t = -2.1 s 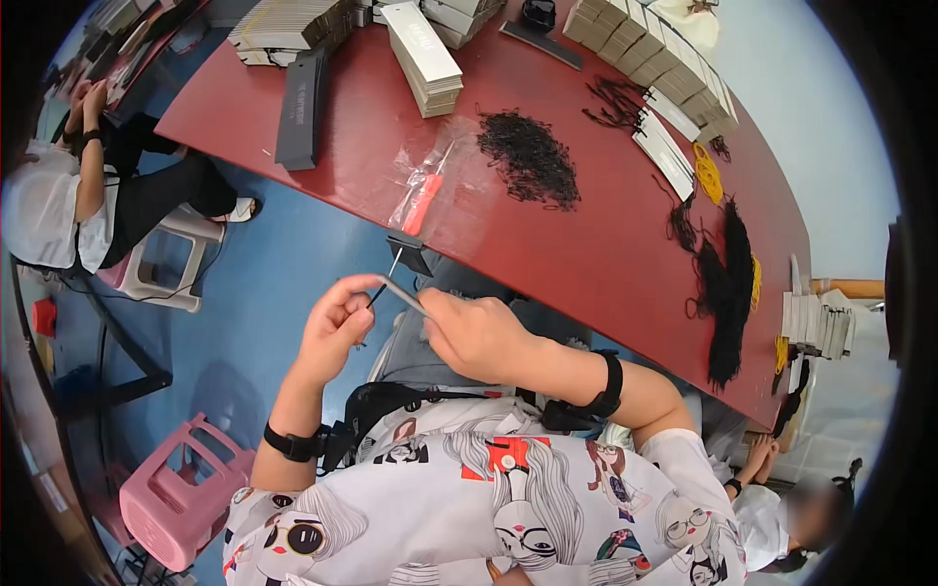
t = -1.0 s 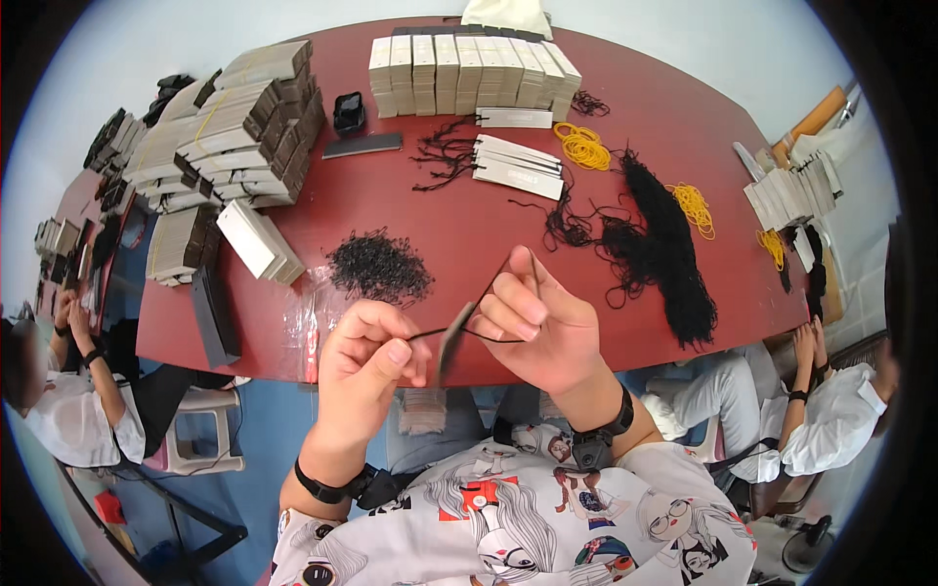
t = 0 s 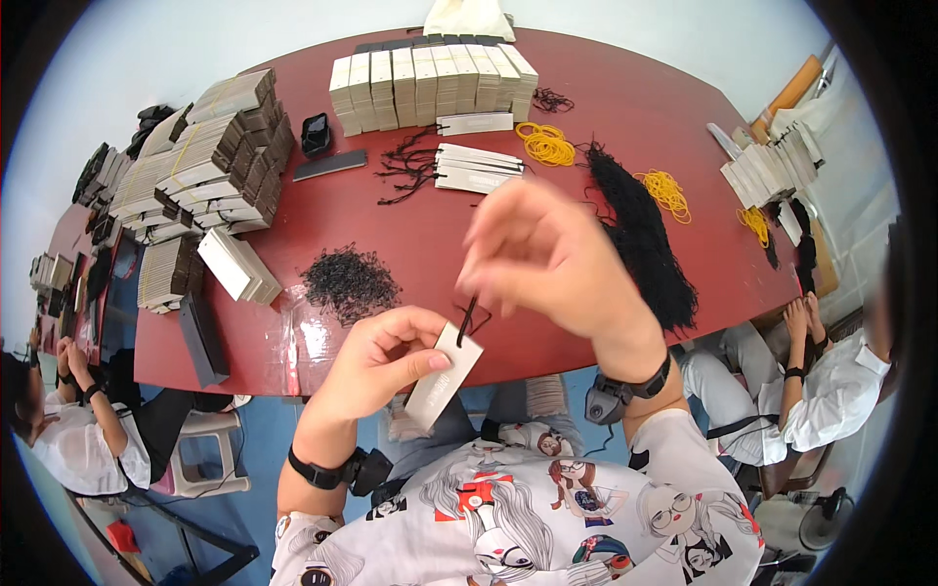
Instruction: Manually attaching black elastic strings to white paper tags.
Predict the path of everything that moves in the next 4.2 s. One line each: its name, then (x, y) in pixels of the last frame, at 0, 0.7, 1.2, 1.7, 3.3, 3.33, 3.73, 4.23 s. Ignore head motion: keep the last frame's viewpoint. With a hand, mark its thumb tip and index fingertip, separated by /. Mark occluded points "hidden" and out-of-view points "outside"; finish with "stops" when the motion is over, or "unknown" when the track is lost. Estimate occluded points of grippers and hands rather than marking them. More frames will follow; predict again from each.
white paper tag: (443, 377) (455, 218) (469, 201) stops
black elastic string: (469, 318) (355, 209) (402, 195) stops
black elastic string: hidden hidden (559, 209) (654, 117) (436, 312) (436, 312) (417, 333) (418, 334)
left hand: (444, 361)/(453, 331) (410, 206)/(402, 183) (423, 198)/(399, 184) (361, 284)/(355, 273) (362, 332)/(371, 320) (365, 332)/(372, 320) (412, 343)/(407, 326) (410, 347)/(404, 333)
right hand: (477, 278)/(481, 237) (525, 227)/(538, 212) (598, 194)/(602, 197) (667, 25)/(668, 30) (454, 314)/(458, 300) (451, 314)/(456, 302) (433, 336)/(436, 329) (439, 343)/(437, 338)

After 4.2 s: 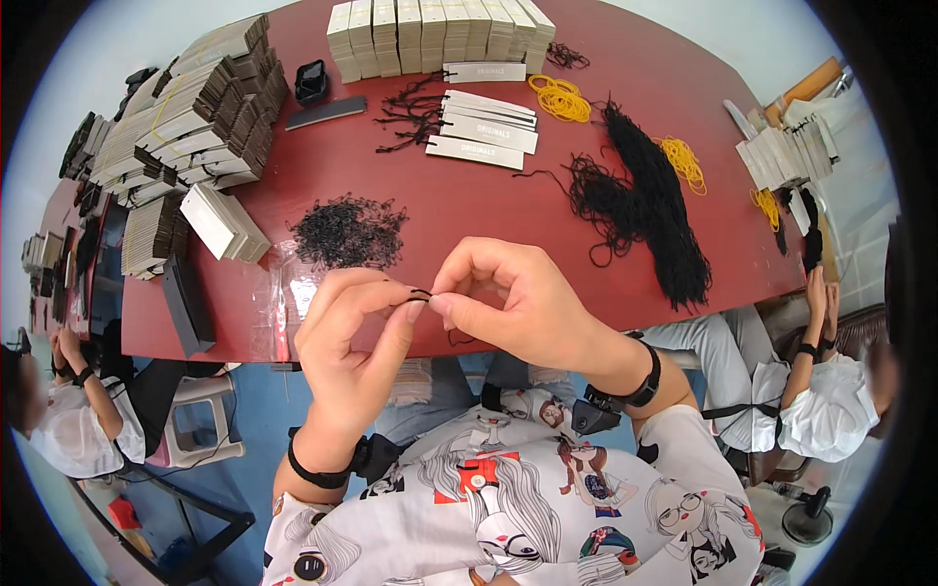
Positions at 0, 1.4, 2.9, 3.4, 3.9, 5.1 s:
black elastic string: (421, 296) (439, 329) (450, 336) (452, 331) (438, 321) (406, 266)
left hand: (411, 311)/(404, 295) (421, 327)/(420, 313) (379, 263)/(373, 247) (385, 276)/(380, 261) (393, 285)/(384, 273) (389, 262)/(392, 266)
right hand: (444, 307)/(441, 300) (448, 328)/(442, 330) (421, 267)/(420, 275) (418, 266)/(422, 271) (421, 261)/(418, 265) (434, 257)/(433, 247)

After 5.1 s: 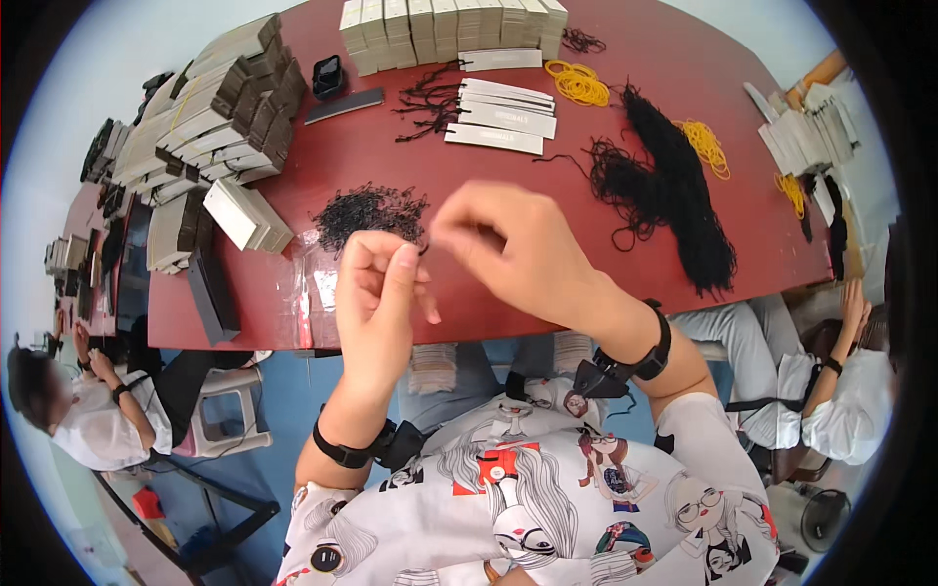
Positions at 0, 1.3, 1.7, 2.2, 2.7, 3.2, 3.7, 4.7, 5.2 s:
black elastic string: (424, 251) (445, 267) (455, 295) (455, 290) (468, 282) (462, 285) (454, 269) (442, 268) (443, 285)
left hand: (406, 247)/(410, 251) (443, 280)/(443, 269) (442, 272)/(434, 265) (438, 268)/(428, 261) (459, 281)/(455, 277) (447, 273)/(441, 282) (443, 274)/(438, 268) (425, 265)/(434, 262) (431, 292)/(431, 281)
right hand: (451, 241)/(450, 232) (467, 280)/(469, 272) (469, 275)/(474, 266) (476, 268)/(479, 260) (488, 285)/(491, 275) (485, 285)/(479, 276) (468, 279)/(470, 270) (458, 279)/(465, 264) (457, 297)/(462, 281)

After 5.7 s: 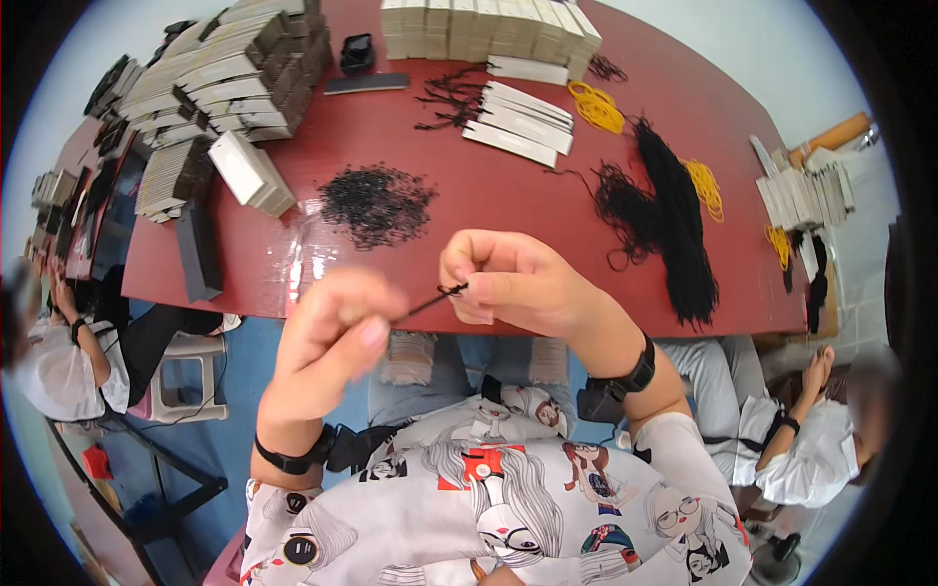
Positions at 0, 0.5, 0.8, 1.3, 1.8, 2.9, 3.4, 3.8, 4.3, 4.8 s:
black elastic string: (427, 303) (231, 401) (224, 395) (284, 400) (305, 361) (309, 339) (310, 343) (311, 347) (294, 362) (361, 329)
white paper tag: (234, 167) (227, 170) (227, 158) (324, 363) (318, 347) (327, 340) (330, 344) (321, 350) (302, 388) (353, 371)
left hand: (371, 339)/(374, 325) (226, 403)/(232, 396) (207, 403)/(210, 395) (286, 404)/(279, 387) (306, 360)/(296, 353) (304, 335)/(306, 329) (309, 337)/(313, 334) (306, 344)/(310, 337) (287, 376)/(297, 371) (321, 341)/(334, 334)
right hand: (471, 287)/(460, 285) (248, 182)/(274, 150) (244, 170)/(280, 148) (368, 366)/(371, 351) (361, 354)/(368, 340) (366, 352)/(359, 326) (365, 359)/(368, 337) (343, 375)/(347, 357) (343, 395)/(337, 374) (383, 319)/(386, 316)

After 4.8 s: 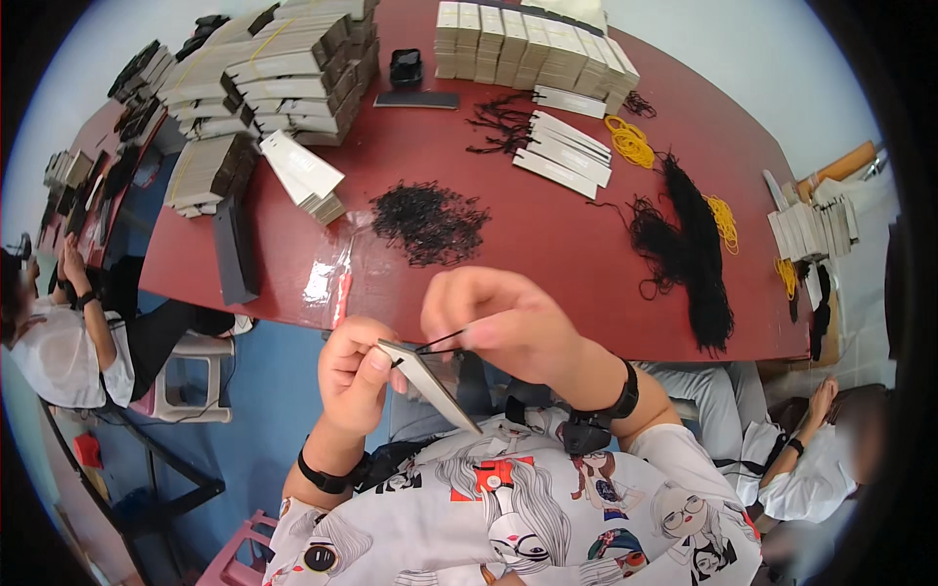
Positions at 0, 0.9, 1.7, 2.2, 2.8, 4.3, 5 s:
black elastic string: (437, 344) (532, 280) (562, 236) (486, 230) (502, 145) hidden hidden
white paper tag: (431, 385) (511, 294) (536, 349) (531, 275) (548, 168) stops
black elastic string: hidden hidden hidden hidden hidden (699, 196) (720, 131)
left hand: (384, 354)/(395, 347) (494, 301)/(502, 233) (544, 339)/(548, 311) (468, 214)/(485, 213) (442, 228)/(435, 217) (423, 267)/(428, 264) (431, 269)/(430, 266)
right hand: (467, 335)/(467, 332) (526, 298)/(536, 243) (585, 157)/(592, 146) (564, 283)/(564, 286) (583, 176)/(595, 170) (764, 155)/(762, 171) (739, 8)/(742, 13)

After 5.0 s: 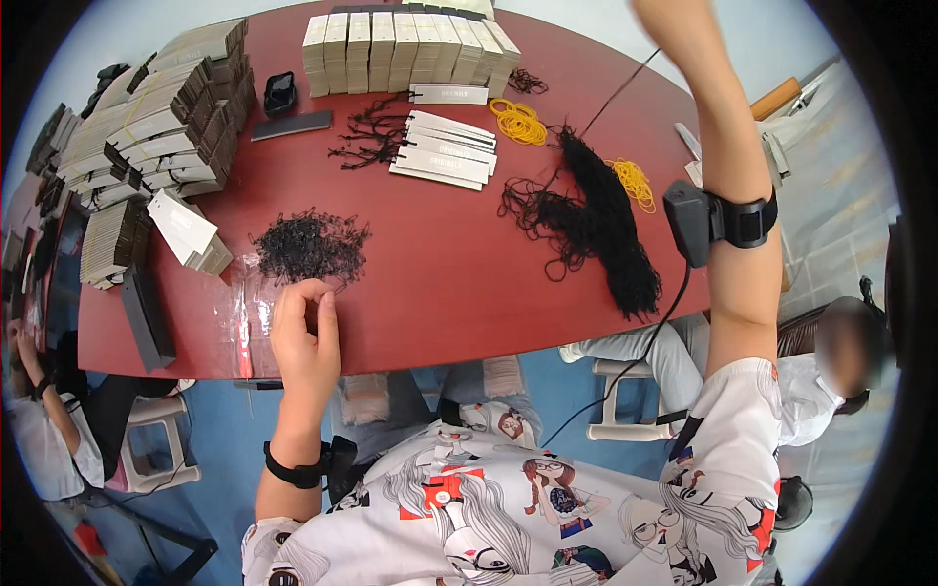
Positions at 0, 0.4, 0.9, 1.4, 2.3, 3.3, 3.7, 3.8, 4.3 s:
black elastic string: (616, 95) (646, 71) (622, 63) (651, 76) (756, 99) (682, 142) (471, 283) (462, 288) (482, 297)
left hand: (326, 297)/(325, 294) (329, 295)/(330, 293) (336, 289)/(338, 285) (574, 200)/(571, 203) (592, 211)/(588, 211) (376, 282)/(379, 282) (353, 317)/(356, 315) (350, 319)/(353, 316) (402, 317)/(411, 304)

